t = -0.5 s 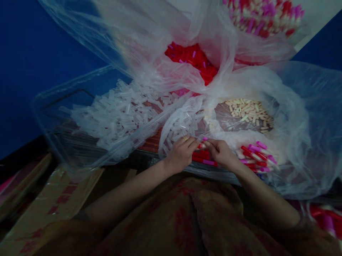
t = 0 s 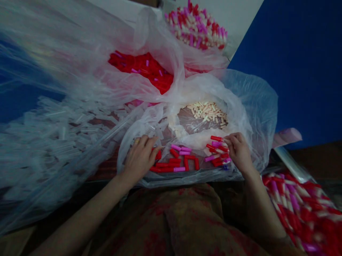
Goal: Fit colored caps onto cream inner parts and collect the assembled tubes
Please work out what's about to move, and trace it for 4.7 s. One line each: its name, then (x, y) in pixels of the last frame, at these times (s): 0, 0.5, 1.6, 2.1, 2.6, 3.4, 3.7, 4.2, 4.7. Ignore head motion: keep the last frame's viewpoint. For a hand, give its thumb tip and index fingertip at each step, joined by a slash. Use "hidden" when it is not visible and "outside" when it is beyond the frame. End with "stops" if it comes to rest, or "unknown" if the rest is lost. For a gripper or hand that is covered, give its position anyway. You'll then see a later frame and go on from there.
red cap: hidden hidden (167, 150) (145, 143) (166, 133) (167, 139) (169, 140) (168, 148) (148, 150)
cream inner part: hidden hidden hidden hidden hidden hidden (181, 132) (175, 145) (154, 143)
left hand: (160, 147)/(159, 138) (161, 141)/(158, 138) (168, 152)/(168, 151) (149, 145)/(150, 144) (169, 135)/(171, 134) (169, 140)/(170, 140) (171, 142)/(172, 141) (170, 151)/(169, 152) (153, 151)/(152, 153)
right hand: (225, 140)/(222, 141) (222, 144)/(220, 139) (175, 129)/(174, 130) (191, 121)/(189, 123) (183, 134)/(177, 131) (191, 127)/(189, 129) (180, 133)/(178, 135) (175, 145)/(172, 148) (165, 128)/(159, 126)

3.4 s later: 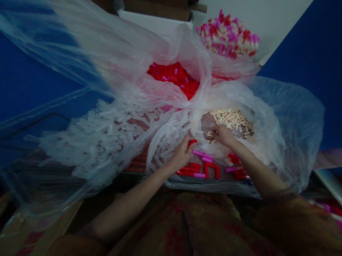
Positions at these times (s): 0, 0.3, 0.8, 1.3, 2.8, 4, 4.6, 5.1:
red cap: (192, 142) (194, 144) (194, 151) (176, 151) (186, 158) (188, 158) (196, 161) (251, 152)
cream inner part: hidden (208, 137) (201, 150) (182, 145) (193, 157) (196, 157) hidden hidden
left hand: (194, 144)/(195, 144) (197, 146)/(197, 145) (195, 154)/(194, 155) (180, 152)/(179, 154) (189, 160)/(188, 163) (191, 160)/(190, 163) (187, 166)/(196, 165) (197, 154)/(196, 148)
right hand: (214, 133)/(212, 134) (206, 138)/(203, 140) (201, 150)/(198, 152) (189, 131)/(184, 128) (191, 158)/(193, 159) (201, 159)/(195, 157) (200, 160)/(201, 167) (256, 151)/(251, 150)

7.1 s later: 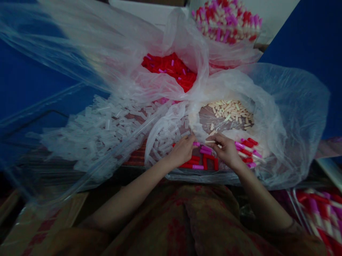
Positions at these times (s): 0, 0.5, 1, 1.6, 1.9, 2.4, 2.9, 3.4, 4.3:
pink cap: (196, 144) (196, 150) (191, 142) (185, 143) stops
cream inner part: (210, 142) (204, 150) (195, 139) (192, 136) stops
pink cap: (206, 148) (206, 148) (206, 148) (199, 143) (191, 141) (189, 143) (192, 146) (190, 139) hidden
cream inner part: hidden hidden hidden hidden (212, 127) (197, 134) (197, 143) (195, 136) hidden
left hand: (194, 146)/(196, 144) (194, 153)/(197, 151) (187, 144)/(189, 143) (203, 146)/(202, 144) (196, 142)/(195, 144) (191, 145)/(193, 145) (192, 148)/(195, 148) (191, 142)/(191, 142) (197, 148)/(198, 144)
right hand: (208, 143)/(206, 142) (205, 150)/(200, 152) (206, 146)/(206, 148) (198, 144)/(197, 146) (211, 124)/(211, 126) (202, 133)/(197, 135) (197, 142)/(196, 146) (208, 131)/(204, 130) (207, 144)/(205, 146)

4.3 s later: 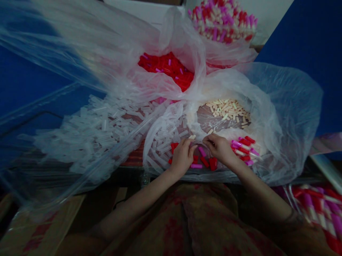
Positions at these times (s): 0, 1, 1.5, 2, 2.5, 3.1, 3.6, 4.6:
pink cap: (202, 151) (199, 143) (198, 144) (189, 137) (189, 143) (189, 143) hidden hidden
cream inner part: hidden (213, 133) (208, 139) (196, 133) (193, 137) (193, 137) hidden hidden
pink cap: (197, 166) (197, 166) (197, 166) (197, 166) (197, 166) (202, 164) (196, 141) (192, 150)
cream inner part: hidden hidden hidden hidden hidden hidden (206, 144) (199, 150)
left hand: (196, 147)/(196, 143) (200, 146)/(199, 145) (200, 145)/(200, 145) (189, 141)/(190, 140) (198, 161)/(196, 159) (197, 162)/(199, 161) (196, 139)/(193, 134) (201, 150)/(194, 151)
right hand: (205, 143)/(203, 145) (210, 134)/(209, 133) (207, 141)/(205, 142) (213, 126)/(209, 126) (211, 132)/(215, 130) (212, 126)/(212, 122) (204, 145)/(204, 140) (205, 150)/(202, 155)

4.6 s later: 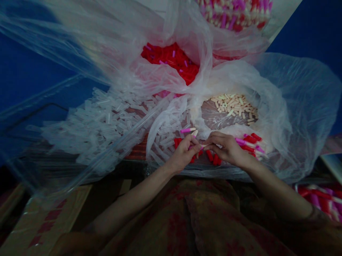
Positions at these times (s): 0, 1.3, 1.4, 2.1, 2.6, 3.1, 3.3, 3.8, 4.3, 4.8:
pink cap: (196, 146) (192, 139) (191, 139) (188, 138) hidden hidden hidden hidden hidden hidden
cream inner part: (203, 146) (195, 133) (195, 133) (197, 134) hidden hidden hidden hidden hidden hidden
red cap: hidden (198, 147) (198, 147) (202, 146) (202, 142) (196, 137) hidden hidden hidden hidden
cream inner part: hidden hidden hidden (214, 129) (210, 140) (203, 134) hidden hidden hidden hidden
red cap: hidden hidden hidden hidden (202, 158) (202, 158) (202, 158) (203, 153) (199, 141) (201, 143)
left hand: (205, 146)/(197, 147) (190, 136)/(192, 131) (196, 142)/(196, 138) (202, 149)/(199, 146) (202, 144)/(202, 145) (195, 139)/(196, 137) (191, 135)/(189, 131) (202, 154)/(200, 154) (205, 145)/(201, 142) (201, 146)/(202, 145)
right hand: (209, 146)/(206, 151) (212, 131)/(209, 130) (213, 131)/(210, 130) (213, 132)/(211, 132) (214, 142)/(206, 143) (208, 131)/(203, 132) (212, 127)/(208, 128) (214, 125)/(213, 126) (210, 139)/(208, 140) (210, 142)/(205, 143)

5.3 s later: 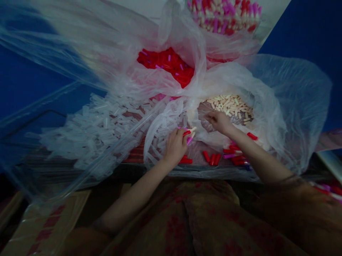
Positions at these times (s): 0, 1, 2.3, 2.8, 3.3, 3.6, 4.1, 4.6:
red cap: (206, 156) (199, 144) hidden hidden hidden hidden hidden hidden
cream inner part: hidden (207, 139) (193, 135) (194, 134) hidden hidden hidden hidden
red cap: (213, 159) (213, 159) (213, 160) (207, 150) (192, 137) (187, 136) (190, 139) (189, 131)
cream inner part: hidden hidden hidden hidden hidden (208, 115) (199, 137) (195, 128)
left hand: (187, 135)/(188, 133) (199, 149)/(201, 141) (194, 143)/(193, 142) (212, 155)/(209, 155) (200, 140)/(199, 142) (197, 139)/(191, 142) (197, 142)/(196, 142) (187, 136)/(188, 134)
right hand: (205, 120)/(203, 122) (207, 140)/(205, 140) (215, 162)/(211, 161) (208, 152)/(206, 150) (217, 110)/(219, 108) (208, 116)/(209, 119) (202, 136)/(195, 138) (208, 122)/(205, 123)

